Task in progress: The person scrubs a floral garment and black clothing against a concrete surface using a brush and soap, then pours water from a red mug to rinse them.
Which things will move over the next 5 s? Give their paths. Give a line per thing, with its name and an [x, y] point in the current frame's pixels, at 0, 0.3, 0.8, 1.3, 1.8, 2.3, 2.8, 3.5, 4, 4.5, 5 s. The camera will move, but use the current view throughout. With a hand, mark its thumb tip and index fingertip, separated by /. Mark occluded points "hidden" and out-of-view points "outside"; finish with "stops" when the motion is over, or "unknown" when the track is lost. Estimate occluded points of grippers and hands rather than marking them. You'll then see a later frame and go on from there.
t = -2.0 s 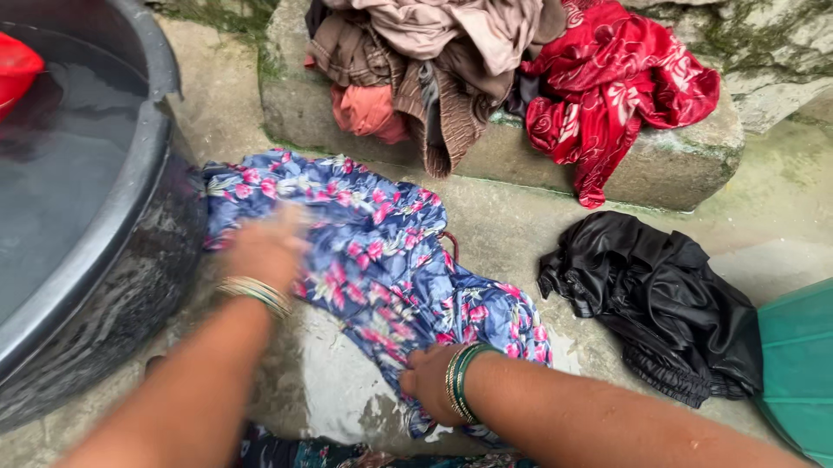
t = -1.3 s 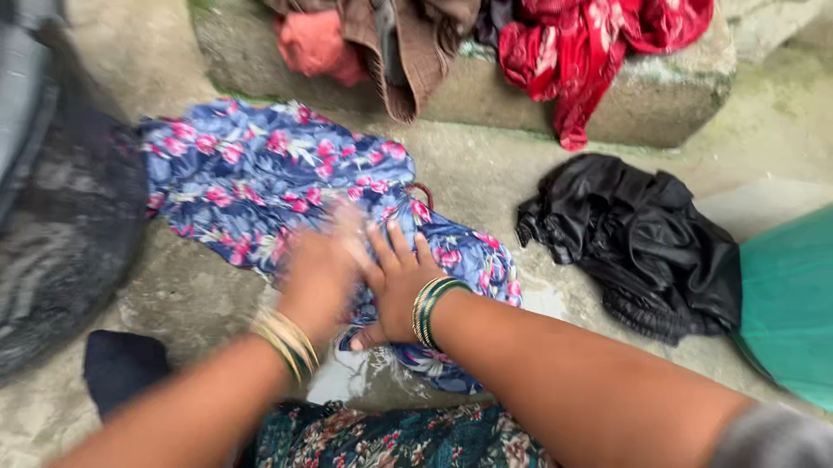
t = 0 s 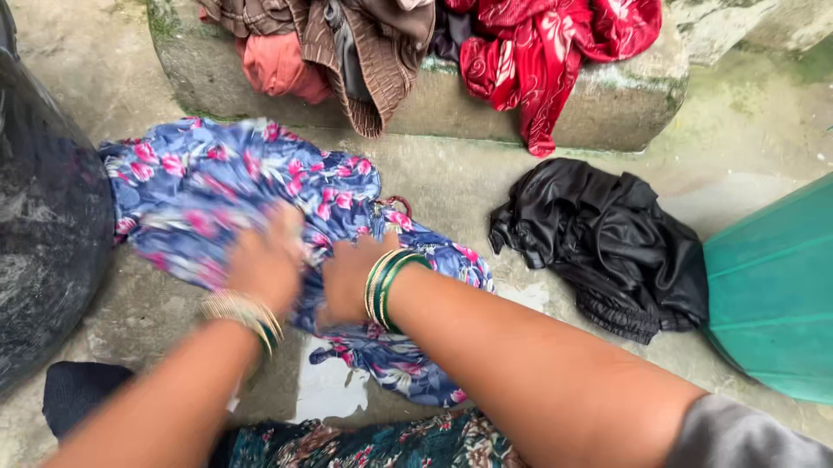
blue floral garment: [302, 227] [331, 260] [281, 233] [328, 268] [351, 253] [316, 266] [344, 300] [283, 270] [362, 275] [344, 221] [339, 90]
scrub brush: [280, 234] [287, 235] [347, 241] [298, 244] [319, 250] [255, 227] [336, 295] [342, 262] [301, 259] outside [279, 298]
left hand: [295, 249]/[277, 210] [295, 241]/[275, 210] [296, 224]/[293, 217] [307, 249]/[296, 215] [314, 274]/[310, 254] [266, 225]/[261, 251] [348, 259]/[334, 219] [357, 298]/[352, 255] [316, 249]/[315, 230] outside [276, 299]/[314, 173]
right hand: [328, 320]/[336, 265] [341, 337]/[341, 250] [335, 367]/[334, 269] [366, 294]/[357, 257] [325, 373]/[316, 314] [325, 348]/[303, 272] [400, 306]/[401, 282] [352, 339]/[339, 272] [416, 275]/[405, 238] [377, 284]/[351, 214] outside

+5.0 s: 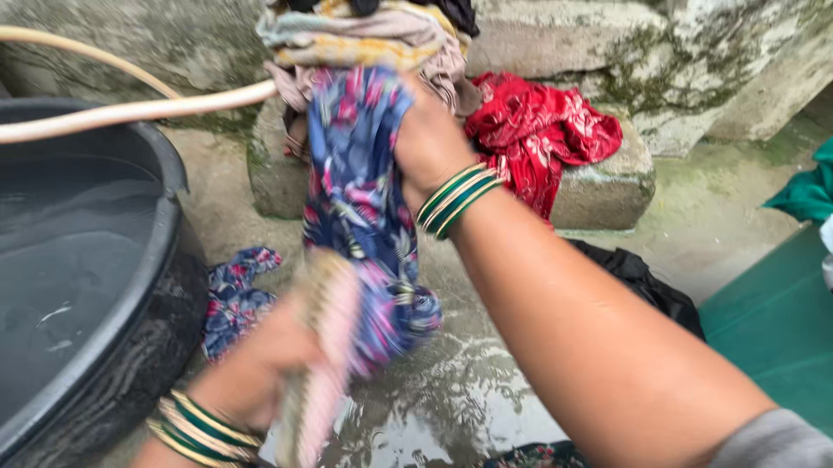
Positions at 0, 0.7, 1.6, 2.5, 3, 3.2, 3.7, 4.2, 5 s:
blue floral garment: [362, 221] [300, 319] [321, 333] [304, 361] [297, 369] [306, 358] [324, 371] [347, 374] [343, 372]
scrub brush: [319, 358] [349, 314] [254, 255] [258, 278] [246, 271] [287, 297] [390, 334] [327, 303] [354, 318]
left hand: [318, 356]/[345, 273] [355, 320]/[357, 333] [268, 258]/[248, 237] [272, 272]/[267, 285] [263, 262]/[240, 241] [297, 301]/[279, 269] [381, 354]/[389, 326] [338, 330]/[343, 306] [351, 337]/[353, 325]
right hand: [375, 118]/[351, 92] [372, 422]/[349, 369] outside/[343, 402] outside/[328, 399] outside/[322, 393] [325, 453]/[292, 407] [370, 399]/[375, 338] [366, 412]/[369, 340] [372, 408]/[371, 338]

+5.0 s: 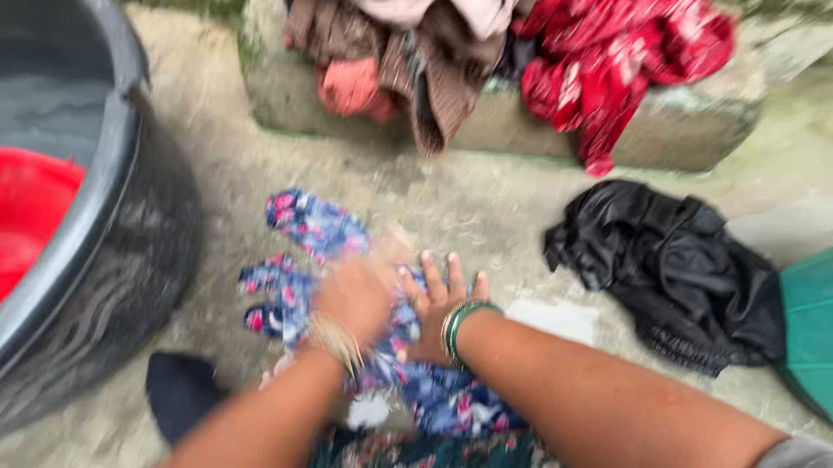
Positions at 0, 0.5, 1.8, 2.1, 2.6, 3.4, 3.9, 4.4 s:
blue floral garment: [371, 319] [372, 298] [364, 293] [361, 287] [391, 204] [344, 215] [343, 235] [350, 234]
scrub brush: [381, 257] [389, 305] [384, 273] [265, 184] [278, 255] [409, 299] [399, 302] [316, 225]
left hand: [379, 279]/[381, 266] [381, 316]/[371, 264] [352, 262]/[356, 232] [291, 202]/[274, 164] [263, 220]/[231, 194] [388, 290]/[379, 286] [385, 293]/[399, 267] [327, 252]/[325, 230]
right hand: [404, 360]/[402, 283] [408, 313]/[411, 248] [394, 352]/[394, 300] [389, 337]/[382, 270] outside [397, 374]/[397, 288] [399, 394]/[379, 303] [401, 397]/[379, 306]

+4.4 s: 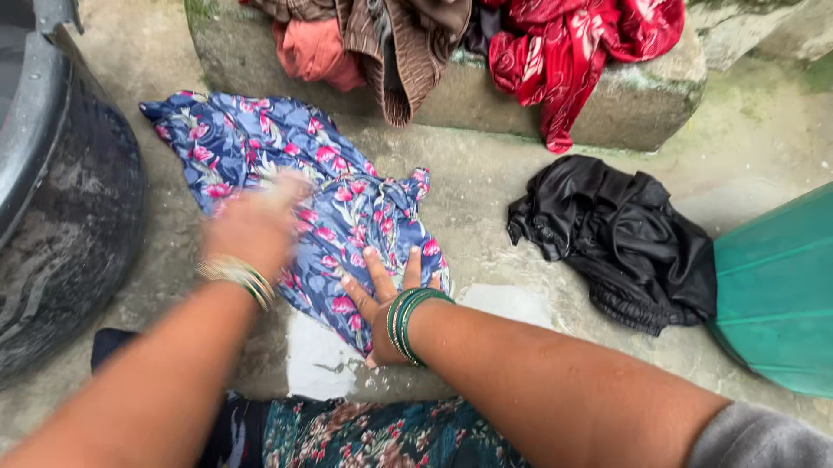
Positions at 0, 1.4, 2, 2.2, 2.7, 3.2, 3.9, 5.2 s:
blue floral garment: [312, 208] [289, 209] [278, 189] [292, 205] [287, 202] [302, 213] [277, 222] [293, 259]
scrub brush: [276, 198] [252, 158] [316, 215] [258, 177] [258, 224] [347, 260] [344, 233] [215, 184]
left hand: [288, 227]/[286, 204] [311, 184]/[312, 152] [303, 225]/[293, 203] [293, 214]/[280, 206] [277, 255]/[265, 214] [340, 281]/[329, 236] [331, 247]/[341, 219] [257, 216]/[245, 191]
right hand: [368, 371]/[344, 282] [368, 375]/[326, 292] [371, 366]/[327, 293] [368, 367]/[326, 294] [367, 334]/[351, 288] [342, 354]/[340, 264] [337, 368]/[333, 276] [332, 371]/[324, 269]

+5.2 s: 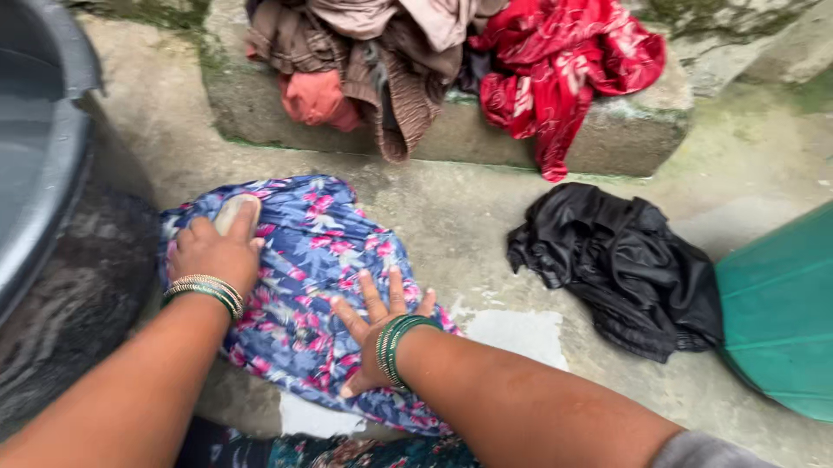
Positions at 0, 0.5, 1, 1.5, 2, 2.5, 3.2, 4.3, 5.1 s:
blue floral garment: [306, 292] [291, 272] [317, 277] [315, 287] [314, 280] [313, 305] [299, 314] [314, 331] [347, 216]
scrub brush: [234, 224] [363, 277] [270, 218] [309, 225] [289, 198] [339, 295] [238, 207] [288, 275] [255, 287]
left hand: [273, 252]/[262, 228] [344, 284]/[354, 253] [288, 249]/[284, 216] [323, 247]/[296, 238] [313, 227]/[295, 203] [346, 317]/[344, 269] [277, 235]/[274, 209] [300, 325]/[299, 294] [287, 281]/[252, 216]
right hand: [344, 403]/[336, 301] [347, 400]/[341, 304] [353, 384]/[345, 286] [375, 380]/[388, 274] [374, 362]/[375, 263] [388, 380]/[409, 355] [340, 409]/[339, 303] [354, 334]/[361, 298] [312, 117]/[316, 120]

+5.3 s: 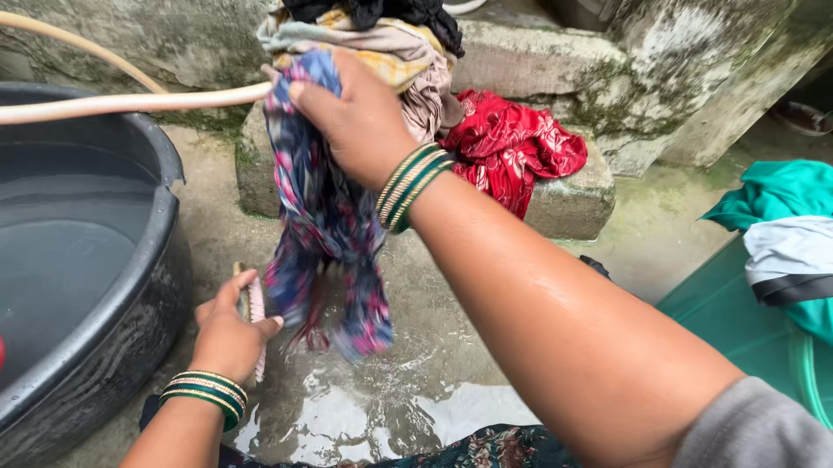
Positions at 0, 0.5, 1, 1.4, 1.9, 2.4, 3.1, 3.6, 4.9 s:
blue floral garment: [325, 214] [356, 334] [359, 335] [346, 357] [344, 380] [346, 405] [350, 391] [349, 409] [319, 389]
scrub brush: [250, 319] [282, 300] [334, 272] [444, 288] [468, 285] stops
left hand: [278, 327]/[252, 274] [286, 306]/[263, 274] [343, 293]/[329, 262] [333, 259]/[315, 249] [340, 274]/[338, 289] [333, 325]/[326, 332] [333, 313]/[325, 322] [335, 348]/[333, 364] [329, 340]/[325, 357]
right hand: [296, 98]/[298, 98] [325, 417]/[352, 323] [341, 457]/[338, 348] [362, 335]/[399, 297] [342, 304]/[347, 293] [343, 352]/[346, 340] [342, 335]/[345, 315] [353, 376]/[349, 353] [336, 377]/[327, 337]

